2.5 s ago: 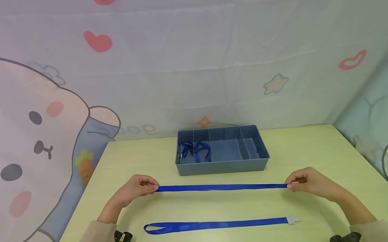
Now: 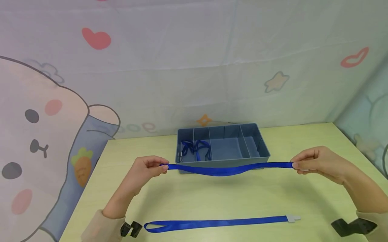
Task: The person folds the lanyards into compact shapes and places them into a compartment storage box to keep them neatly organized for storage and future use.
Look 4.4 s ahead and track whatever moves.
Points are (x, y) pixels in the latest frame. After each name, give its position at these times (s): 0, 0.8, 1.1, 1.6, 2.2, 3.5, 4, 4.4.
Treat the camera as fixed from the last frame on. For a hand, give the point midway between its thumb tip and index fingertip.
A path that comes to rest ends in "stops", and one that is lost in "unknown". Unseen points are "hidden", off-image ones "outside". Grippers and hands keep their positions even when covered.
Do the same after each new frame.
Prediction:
blue lanyard with white clip: (229, 171) (230, 186) (232, 188) (235, 184) (238, 185) (239, 178) (241, 171) (237, 167)
left hand: (169, 163) (198, 162) (212, 162) (224, 162) (234, 165) (225, 158) (220, 157) (212, 155)
right hand: (285, 162) (264, 161) (255, 163) (242, 164) (234, 165) (233, 165) (241, 170) (247, 176)

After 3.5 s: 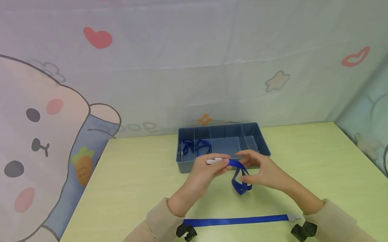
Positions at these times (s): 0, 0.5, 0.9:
blue lanyard with white clip: (240, 177) (242, 170) (238, 166)
left hand: (225, 157) (221, 156) (213, 154)
right hand: (233, 164) (242, 169) (248, 175)

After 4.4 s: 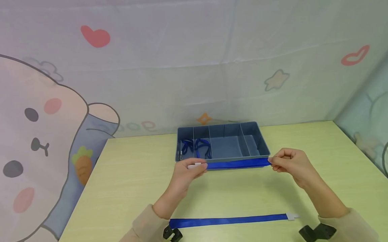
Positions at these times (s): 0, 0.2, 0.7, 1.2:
left hand: (204, 161) (206, 161) (212, 160) (205, 162)

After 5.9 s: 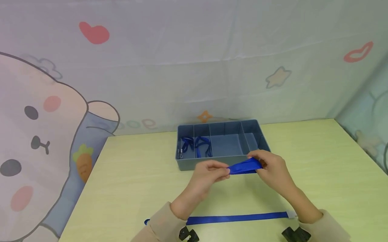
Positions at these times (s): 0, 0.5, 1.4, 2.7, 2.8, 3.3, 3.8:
right hand: (248, 159) (248, 173) (245, 160) (240, 167) (238, 167) stops

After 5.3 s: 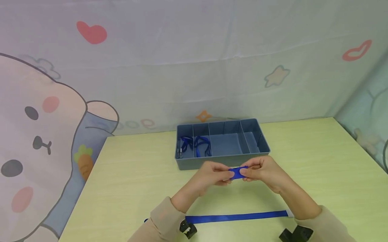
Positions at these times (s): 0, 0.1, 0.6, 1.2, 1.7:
blue lanyard with white clip: (237, 173) (237, 173) (237, 170) (236, 167) (231, 164)
left hand: (230, 169) (230, 170) (230, 168) (227, 166) (223, 162)
right hand: (236, 168) (235, 168) (235, 166) (241, 158) (259, 139)

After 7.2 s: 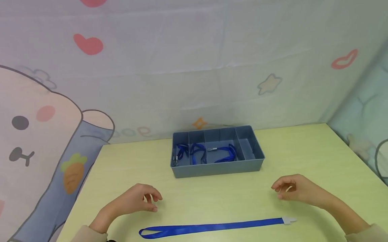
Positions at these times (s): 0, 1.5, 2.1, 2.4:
blue lanyard with white clip: (218, 227) (218, 224) (216, 214) (218, 201)
left hand: (162, 200) (154, 225) (149, 220) (152, 201)
right hand: (270, 188) (275, 211) (276, 204) (276, 191)

